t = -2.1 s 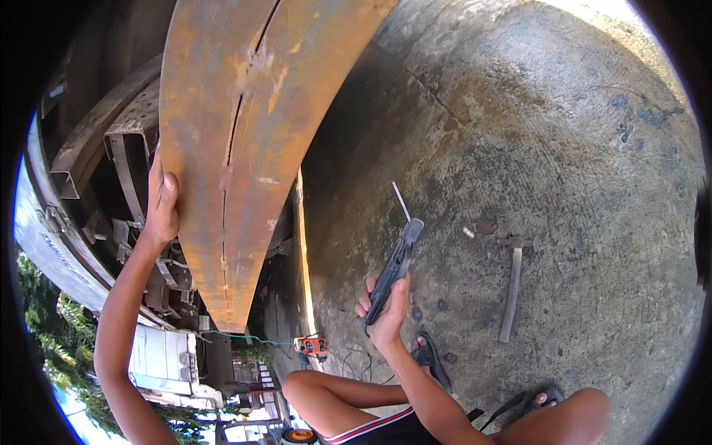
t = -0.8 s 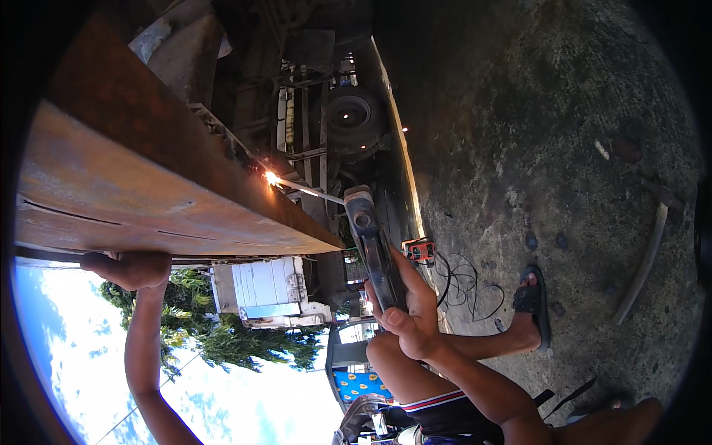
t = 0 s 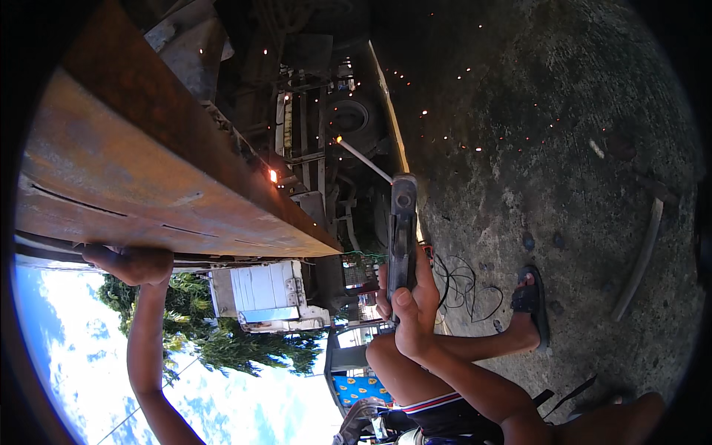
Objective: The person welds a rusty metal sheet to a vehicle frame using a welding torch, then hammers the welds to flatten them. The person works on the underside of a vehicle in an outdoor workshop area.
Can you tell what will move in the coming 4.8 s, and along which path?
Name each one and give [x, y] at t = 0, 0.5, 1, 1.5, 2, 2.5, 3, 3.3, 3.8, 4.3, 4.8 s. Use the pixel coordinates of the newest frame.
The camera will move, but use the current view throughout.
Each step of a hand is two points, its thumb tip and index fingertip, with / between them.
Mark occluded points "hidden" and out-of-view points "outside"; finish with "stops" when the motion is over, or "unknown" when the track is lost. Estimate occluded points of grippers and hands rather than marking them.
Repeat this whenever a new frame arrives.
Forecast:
black welding electrode holder with rod: [403, 236] [378, 246] [361, 254] [358, 254] [376, 245] [359, 250] [354, 252] [352, 252] [406, 229] [392, 227] [366, 230]
left hand: [102, 252]/[97, 229] [106, 241]/[89, 231] [102, 246]/[88, 225] [104, 246]/[88, 224] [107, 246]/[90, 225] [113, 246]/[87, 234] [105, 245]/[91, 226] [102, 244]/[90, 219] [118, 242]/[91, 234] [109, 246]/[93, 219] [103, 248]/[94, 217]
right hand: [403, 294]/[399, 238] [379, 309]/[378, 252] [368, 320]/[364, 258] [365, 319]/[362, 258] [374, 301]/[376, 250] [371, 308]/[361, 256] [367, 314]/[358, 256] [363, 314]/[356, 260] [399, 285]/[399, 231] [396, 303]/[385, 233] [380, 325]/[362, 234]

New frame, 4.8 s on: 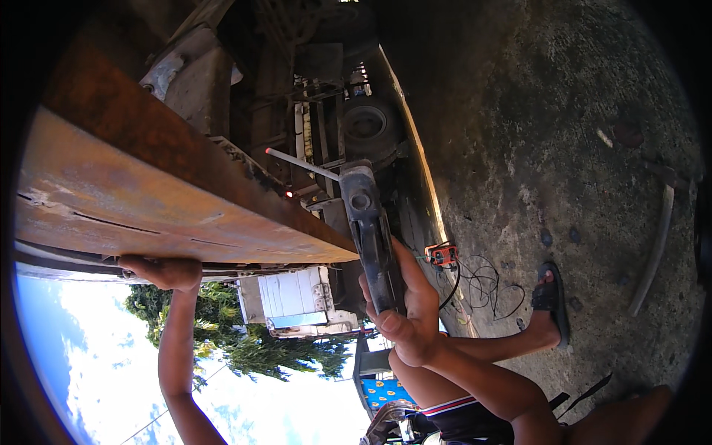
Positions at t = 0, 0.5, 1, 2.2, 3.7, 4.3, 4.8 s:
black welding electrode holder with rod: [372, 236] [380, 229] [436, 225] [499, 221] [489, 178] [413, 222] [401, 220]
left hand: [134, 260]/[123, 233] [129, 258]/[121, 229] [137, 436]/[93, 400] [115, 259]/[92, 249] [107, 299]/[102, 251] outside unknown
right hand: [383, 321]/[372, 239] [391, 318]/[385, 225] [443, 292]/[418, 233] [533, 252]/[487, 203] [499, 204]/[479, 185] [426, 307]/[424, 210] [412, 314]/[413, 209]

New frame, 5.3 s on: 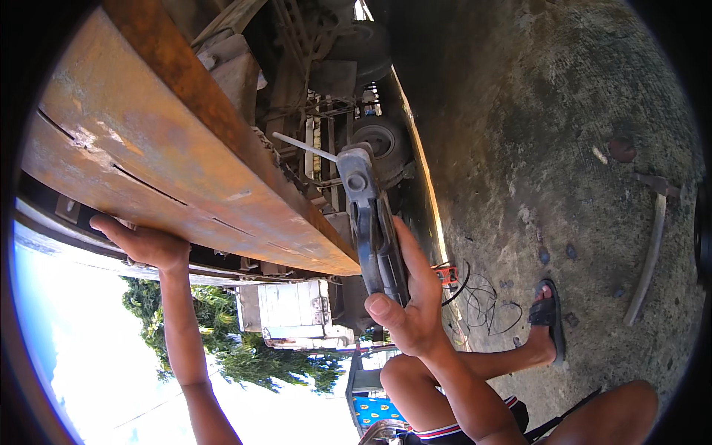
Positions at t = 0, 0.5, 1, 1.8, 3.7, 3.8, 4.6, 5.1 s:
black welding electrode holder with rod: [372, 225] [361, 229] [358, 230] [372, 224] [388, 224] [385, 224] [352, 231] [348, 231]
right hand: [364, 304]/[388, 215] [356, 306]/[375, 226] [349, 310]/[376, 222] [371, 299]/[382, 221] [375, 297]/[388, 225] [374, 298]/[387, 225] [353, 305]/[364, 225] [353, 305]/[361, 224]

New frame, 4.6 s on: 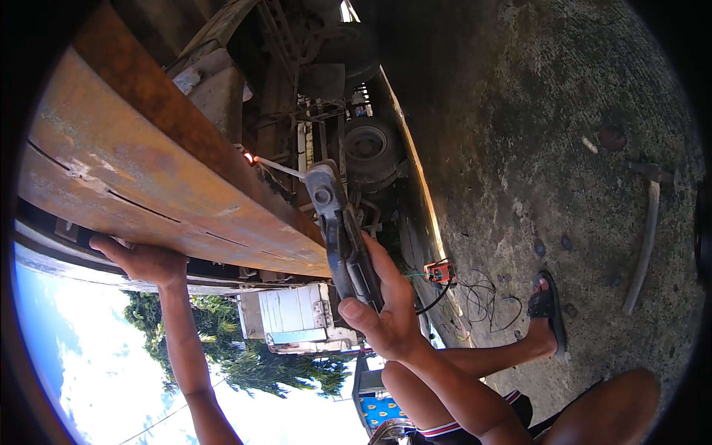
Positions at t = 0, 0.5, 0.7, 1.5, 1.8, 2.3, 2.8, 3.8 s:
right hand: [344, 309]/[353, 230] [343, 309]/[350, 229] [358, 298]/[338, 241] [343, 307]/[345, 229] [336, 306]/[346, 231] [338, 306]/[350, 229] [346, 303]/[352, 229] [334, 304]/[347, 232]

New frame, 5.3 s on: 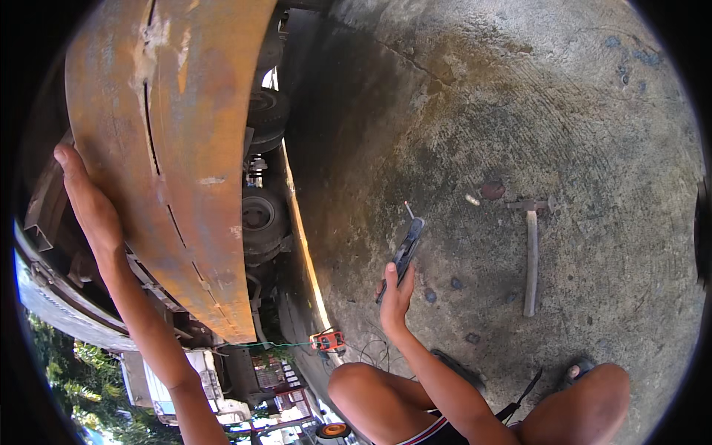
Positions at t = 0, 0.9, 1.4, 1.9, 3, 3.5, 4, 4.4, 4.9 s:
black welding electrode holder with rod: [404, 256] [456, 281] [475, 290] stops
wooden-handled hammer: [532, 250] [532, 250] [532, 250] [540, 239] [372, 231] [299, 247] [295, 261] [293, 271] [341, 279]
right hand: [392, 265]/[394, 266] [466, 289]/[476, 286] [425, 324]/[443, 321] [527, 278]/[547, 267] [339, 298]/[340, 274] [268, 311]/[281, 287] [268, 313]/[279, 294] [269, 315]/[278, 300] [316, 292]/[303, 297]

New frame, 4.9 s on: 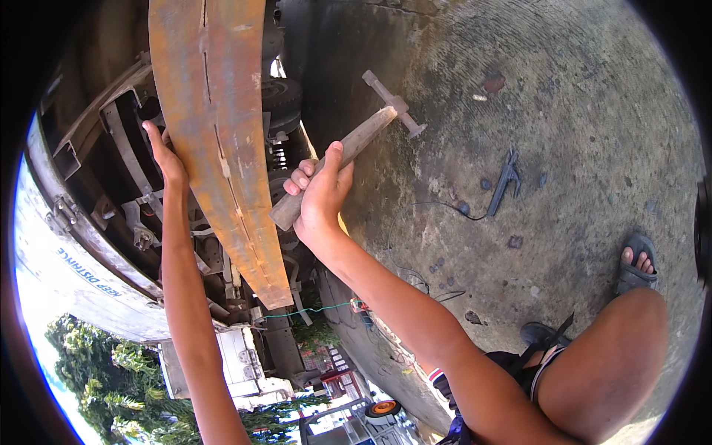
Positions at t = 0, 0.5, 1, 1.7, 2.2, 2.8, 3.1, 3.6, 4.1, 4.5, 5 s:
wooden-handled hammer: [356, 140] [318, 118] [342, 120] [374, 123] [333, 109] [320, 113] [316, 111] [294, 101] [301, 109] [304, 106] [290, 92]
left hand: [146, 125]/[184, 117] [151, 125]/[188, 113] outside/[148, 412] [148, 210]/[153, 190] [183, 152]/[183, 148] [177, 165]/[187, 152] stops
right hand: [331, 143]/[319, 157] [311, 128]/[303, 150] [337, 113]/[328, 134] [365, 100]/[356, 125] [330, 98]/[323, 126] [312, 112]/[306, 137] [302, 116]/[294, 136] [278, 111]/[281, 131] [281, 125]/[283, 146] [284, 129]/[280, 144] [270, 119]/[271, 133]

